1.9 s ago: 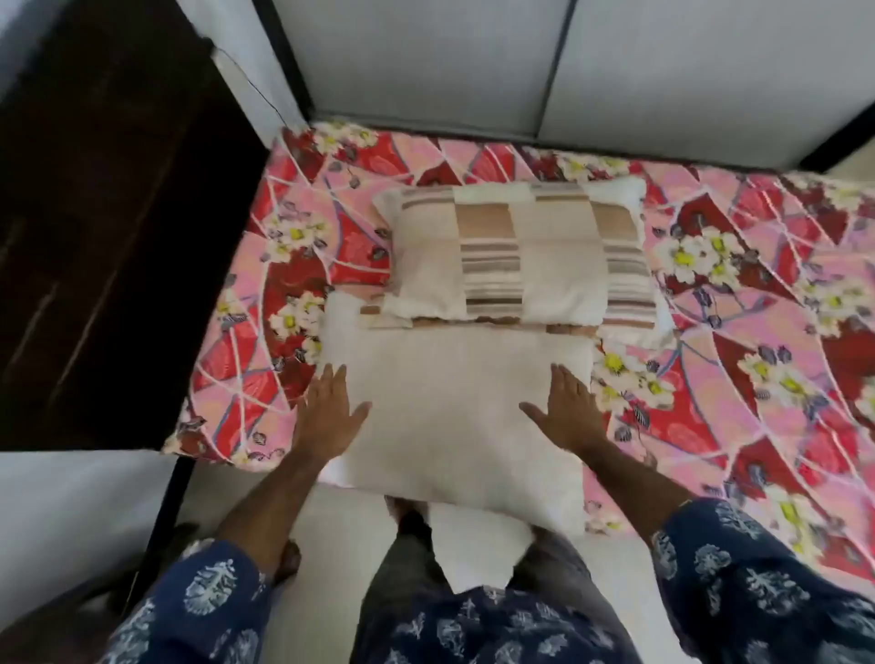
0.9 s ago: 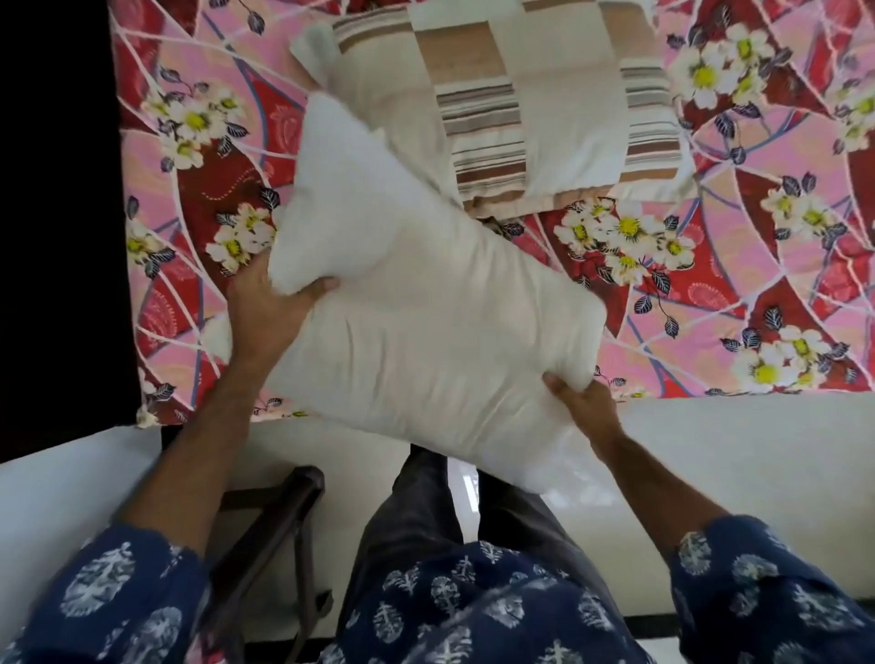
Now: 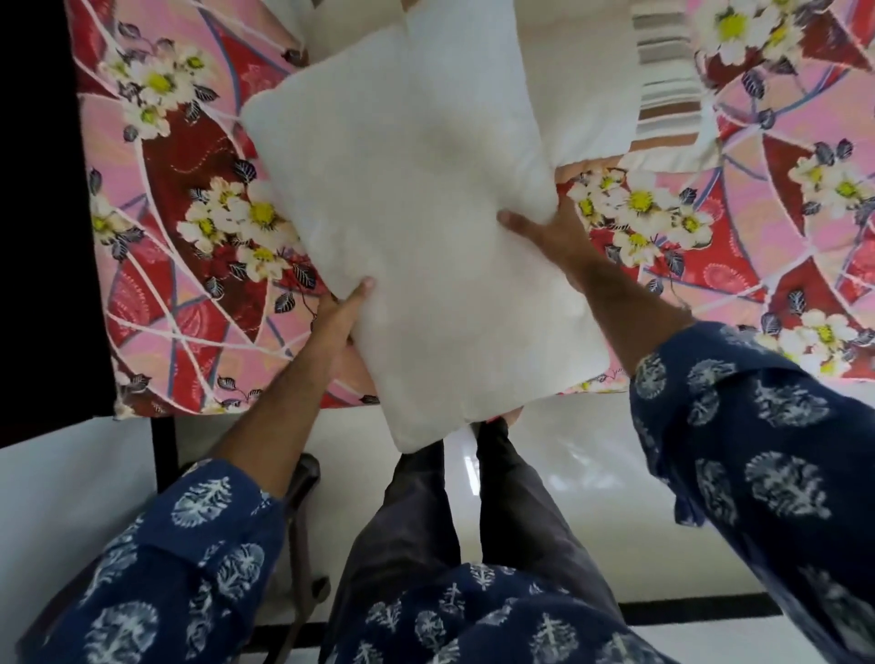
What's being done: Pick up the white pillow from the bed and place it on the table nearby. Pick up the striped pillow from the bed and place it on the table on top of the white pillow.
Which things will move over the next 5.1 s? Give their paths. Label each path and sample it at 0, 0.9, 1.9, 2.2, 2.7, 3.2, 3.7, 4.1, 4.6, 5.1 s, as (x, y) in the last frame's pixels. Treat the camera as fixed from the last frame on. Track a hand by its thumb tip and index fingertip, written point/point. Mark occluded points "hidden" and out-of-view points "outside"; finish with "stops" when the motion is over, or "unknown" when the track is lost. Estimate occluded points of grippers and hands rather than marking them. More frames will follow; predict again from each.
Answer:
white pillow: (427, 226) outside outside outside outside outside outside outside hidden hidden
left hand: (376, 281)/(362, 280) outside outside outside outside outside outside outside outside outside
right hand: (498, 220)/(528, 196) outside outside outside outside outside outside outside outside outside

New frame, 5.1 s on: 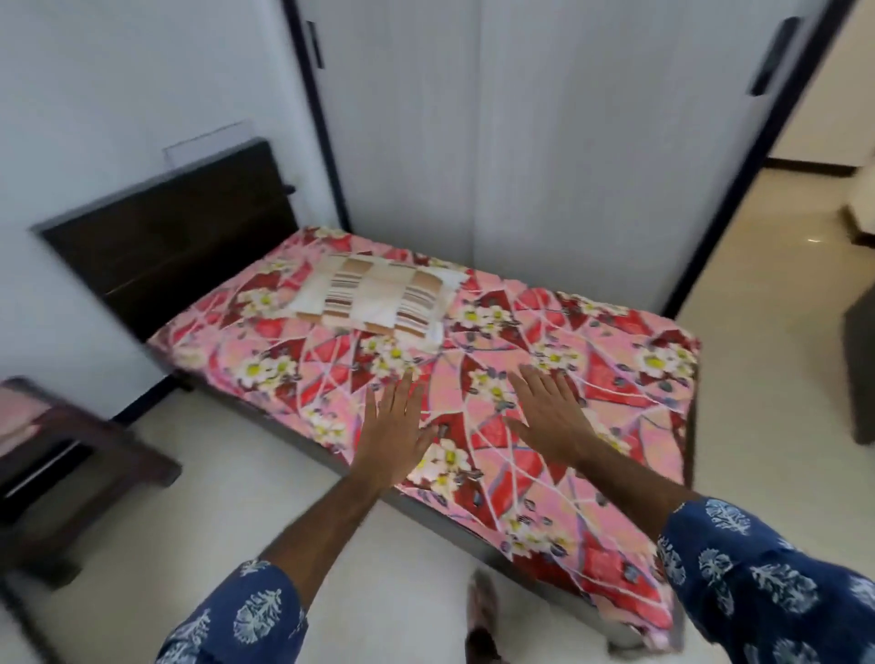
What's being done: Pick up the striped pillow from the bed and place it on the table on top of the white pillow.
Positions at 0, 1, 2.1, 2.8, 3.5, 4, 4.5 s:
brown striped pillow: (379, 294) (379, 294) (379, 294) (356, 309) (353, 342) (336, 338) (382, 418)
left hand: (436, 423)/(414, 393) (235, 283)/(231, 274) (288, 303)/(306, 299) (290, 297)/(297, 294) (329, 293)/(337, 290) (311, 273)/(328, 268) (346, 296)/(376, 289)
right hand: (505, 414)/(513, 369) (301, 297)/(313, 280) (319, 309)/(333, 321) (318, 308)/(334, 321) (345, 314)/(362, 335) (305, 303)/(325, 318) (284, 374)/(308, 416)

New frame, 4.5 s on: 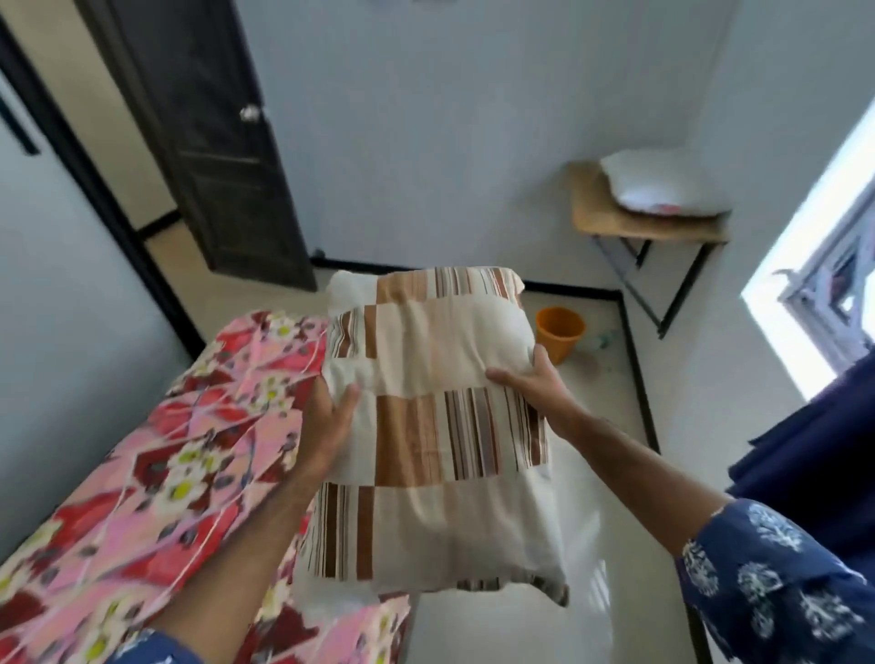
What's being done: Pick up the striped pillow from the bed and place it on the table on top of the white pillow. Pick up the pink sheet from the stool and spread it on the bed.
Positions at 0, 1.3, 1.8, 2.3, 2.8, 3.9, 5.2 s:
brown striped pillow: (431, 424) (631, 184) (660, 163) (669, 175) (651, 192) hidden hidden
left hand: (358, 383)/(334, 370) (613, 116)/(603, 118) (639, 105)/(628, 103) (654, 129)/(641, 132) (653, 134)/(646, 122) (513, 222)/(483, 222) outside
right hand: (490, 375)/(514, 348) (680, 113)/(706, 107) (691, 91)/(718, 73) (696, 118)/(715, 103) (684, 143)/(686, 143) (517, 207)/(489, 200) outside

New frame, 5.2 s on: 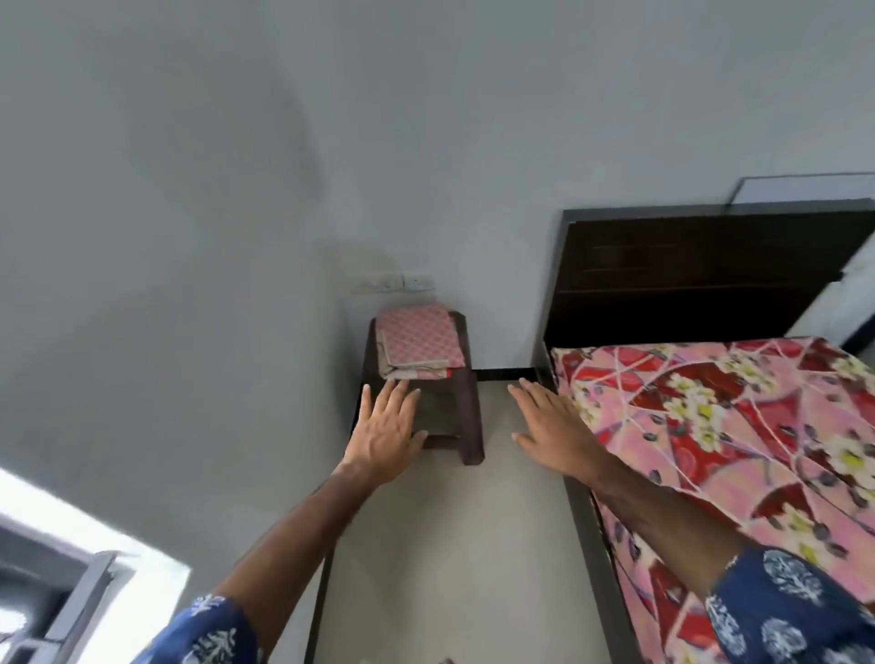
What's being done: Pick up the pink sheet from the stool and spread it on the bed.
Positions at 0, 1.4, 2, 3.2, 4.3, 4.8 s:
pink patterned sheet: (418, 340) (418, 340) (418, 314) (658, 471) hidden hidden
left hand: (420, 440)/(409, 400) (408, 366)/(401, 345) (410, 301)/(412, 303) (681, 403)/(701, 404) unknown
right hand: (517, 436)/(515, 386) (438, 370)/(430, 348) (433, 322)/(433, 313) (748, 535)/(786, 553) unknown

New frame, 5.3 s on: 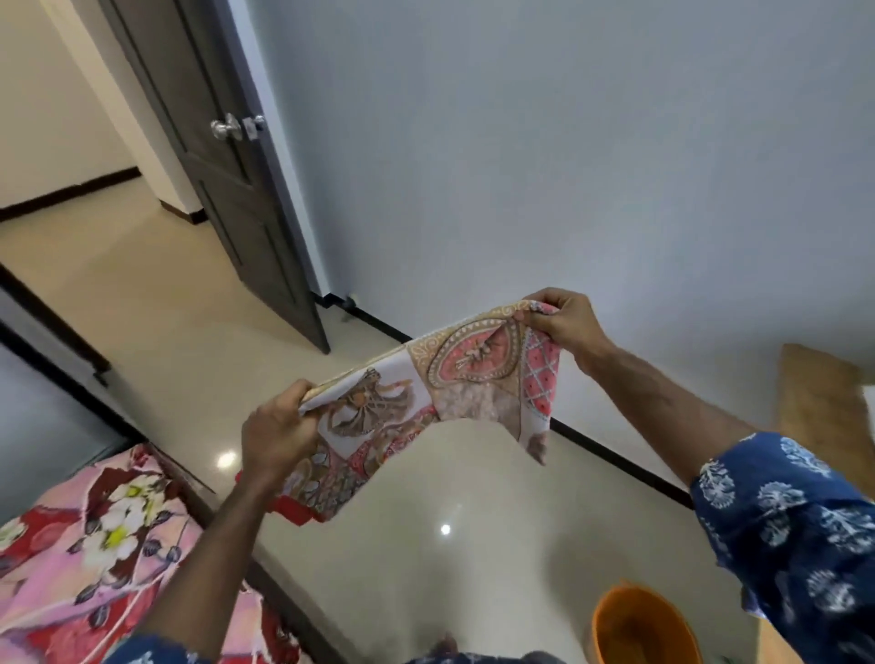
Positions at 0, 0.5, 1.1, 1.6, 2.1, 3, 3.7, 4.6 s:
pink patterned sheet: (417, 390) (319, 339) (226, 475) (138, 564) (143, 639) (119, 635) (102, 638) outside
left hand: (322, 406)/(320, 405) (255, 382)/(243, 372) (199, 528)/(191, 549) outside (222, 593)/(176, 647) (155, 521)/(125, 557) outside outside
right hand: (517, 320)/(523, 315) (359, 251)/(359, 248) (154, 381)/(151, 375) outside (126, 533)/(91, 557) (65, 547)/(67, 560) (30, 566)/(28, 583) (123, 612)/(82, 637)

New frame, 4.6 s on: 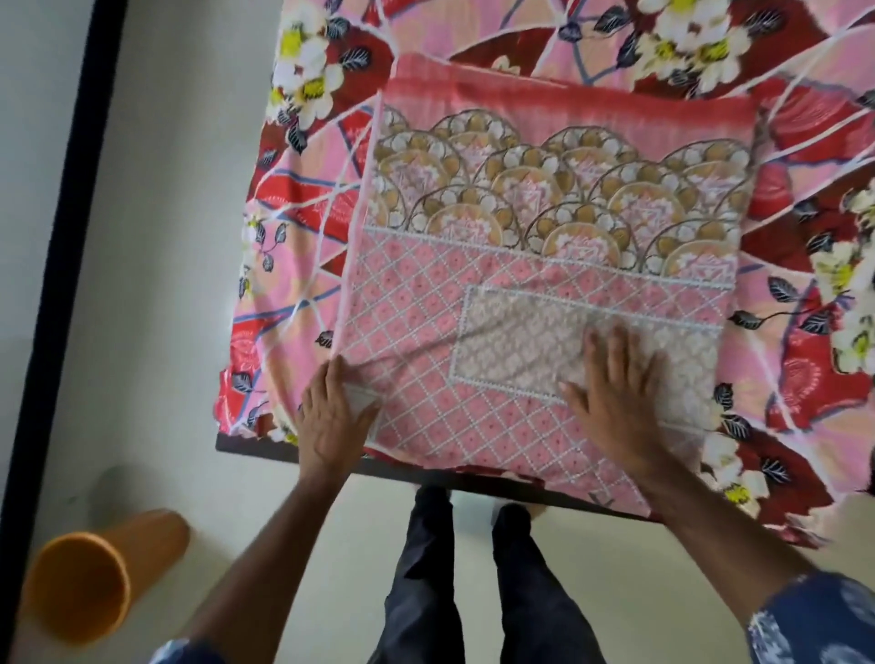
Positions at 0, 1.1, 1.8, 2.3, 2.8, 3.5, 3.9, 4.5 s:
pink patterned sheet: (540, 288) (540, 288) (510, 287) (537, 287) (536, 284) outside outside (519, 385)
left hand: (379, 405)/(330, 361) (358, 430)/(344, 384) (563, 407)/(559, 363) (579, 292)/(575, 294) (642, 352)/(640, 368) unknown
right hand: (560, 387)/(589, 338) (498, 410)/(493, 373) (697, 342)/(715, 311) (659, 379)/(662, 351) (670, 383)/(663, 367) unknown

